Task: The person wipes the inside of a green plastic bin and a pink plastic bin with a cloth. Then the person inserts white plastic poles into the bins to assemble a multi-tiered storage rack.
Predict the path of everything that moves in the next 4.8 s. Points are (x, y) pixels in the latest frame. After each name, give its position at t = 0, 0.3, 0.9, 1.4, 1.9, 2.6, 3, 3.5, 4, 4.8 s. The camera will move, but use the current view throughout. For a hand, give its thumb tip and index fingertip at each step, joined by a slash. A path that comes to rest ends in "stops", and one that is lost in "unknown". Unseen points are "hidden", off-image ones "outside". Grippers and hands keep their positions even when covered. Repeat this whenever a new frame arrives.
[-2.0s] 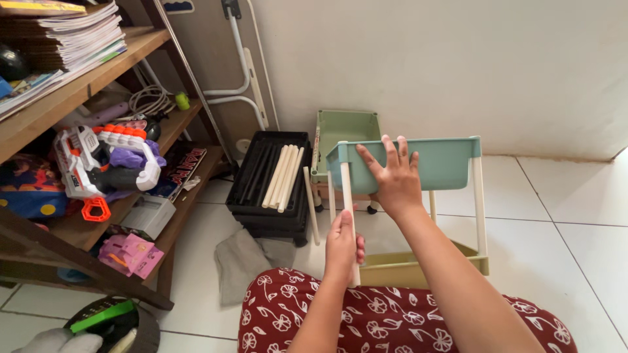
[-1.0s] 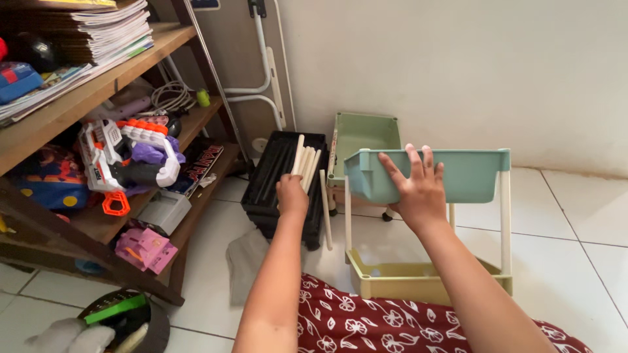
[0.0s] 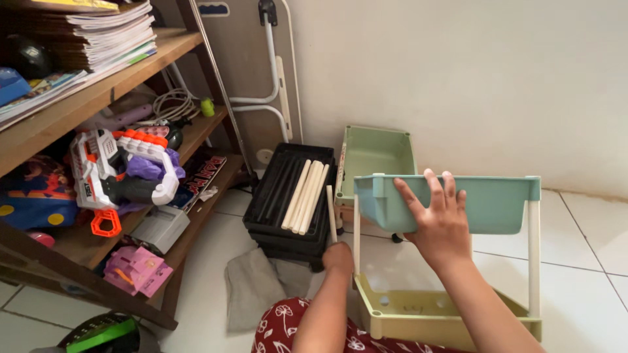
white plastic pole: (332, 222) (328, 209) (295, 189) hidden hidden hidden hidden hidden hidden hidden
two-tier rack with teal and yellow-green bins: (448, 243) (449, 247) (448, 246) (449, 247) (448, 250) (459, 242) (466, 236) (483, 252) (443, 242) (419, 234)
left hand: (343, 248)/(343, 250) (337, 243)/(340, 241) (290, 204)/(290, 202) (364, 238)/(354, 221) (405, 315)/(397, 313) (401, 307)/(391, 297) (389, 287)/(385, 281) (411, 245)/(418, 238) (387, 217)/(380, 192) (360, 217)/(358, 222)
right hand: (404, 232)/(396, 181) (404, 232)/(397, 181) (405, 232)/(397, 181) (402, 234)/(396, 183) (450, 227)/(480, 188) (538, 240)/(531, 260) (547, 240)/(543, 247) (454, 253)/(456, 239) (396, 249)/(399, 224) (401, 218)/(376, 150)

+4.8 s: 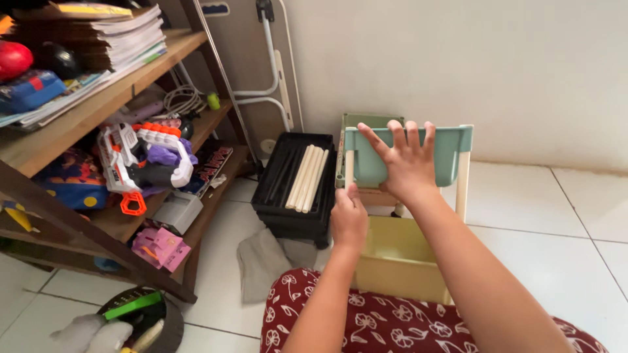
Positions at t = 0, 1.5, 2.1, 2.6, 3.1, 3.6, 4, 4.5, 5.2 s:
two-tier rack with teal and yellow-green bins: (405, 198) (396, 208) (395, 209) (396, 209) (400, 209) (403, 211) stops
left hand: (353, 187)/(352, 193) (340, 201)/(346, 204) (337, 197)/(341, 217) (333, 197)/(337, 218) (355, 196)/(347, 206) (345, 191)/(343, 215) (347, 193)/(352, 207) (358, 196)/(350, 200) (353, 204)/(345, 205)
right hand: (389, 186)/(362, 124) (368, 193)/(352, 133) (371, 192)/(350, 135) (377, 194)/(351, 138) (373, 194)/(356, 136) (379, 192)/(360, 138) (380, 194)/(361, 138) stops

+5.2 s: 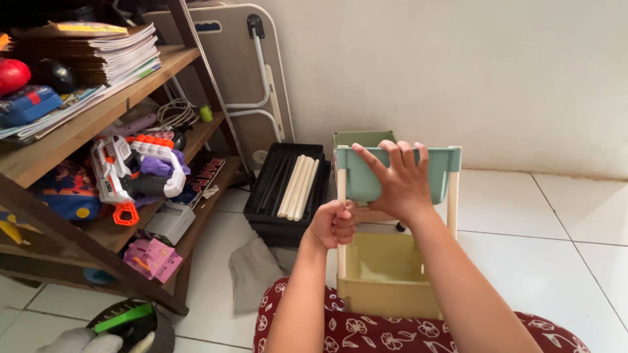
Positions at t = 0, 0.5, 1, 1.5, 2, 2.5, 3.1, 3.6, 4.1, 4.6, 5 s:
left hand: (345, 212)/(338, 213) (358, 218)/(342, 213) (357, 226)/(343, 234) (350, 216)/(349, 228) (347, 215)/(338, 231) (345, 214)/(335, 207) (347, 211)/(335, 223) (343, 195)/(350, 205) (346, 172)/(347, 183) (342, 172)/(348, 190) (349, 190)/(349, 196)
right hand: (367, 202)/(356, 147) (370, 200)/(364, 143) (367, 201)/(362, 148) (368, 199)/(362, 143) (366, 198)/(356, 146) (360, 188)/(358, 140) (356, 183)/(359, 142) (347, 177)/(362, 142) (339, 150)/(356, 157) (349, 136)/(367, 143) (334, 160)/(351, 159)

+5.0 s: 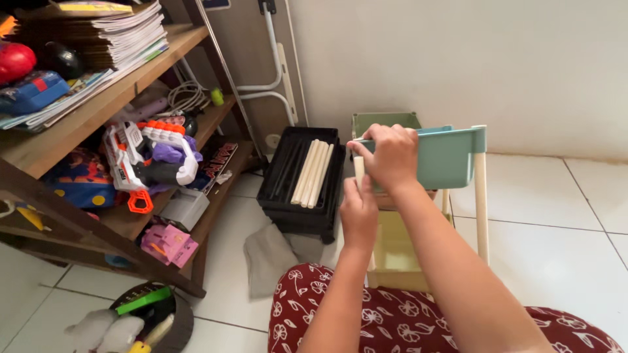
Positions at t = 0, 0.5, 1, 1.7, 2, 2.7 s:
two-tier rack with teal and yellow-green bins: (417, 196) (426, 196) (404, 183) (402, 192) (397, 191) (395, 194)
left hand: (366, 178)/(366, 183) (379, 204)/(367, 209) (357, 182)/(352, 189) (340, 185)/(344, 203) (342, 196)/(343, 199) (336, 191)/(347, 208)
right hand: (350, 145)/(368, 143) (405, 156)/(408, 132) (369, 244)/(381, 243) (359, 258)/(365, 256) (359, 255)/(365, 254) (355, 258)/(361, 257)

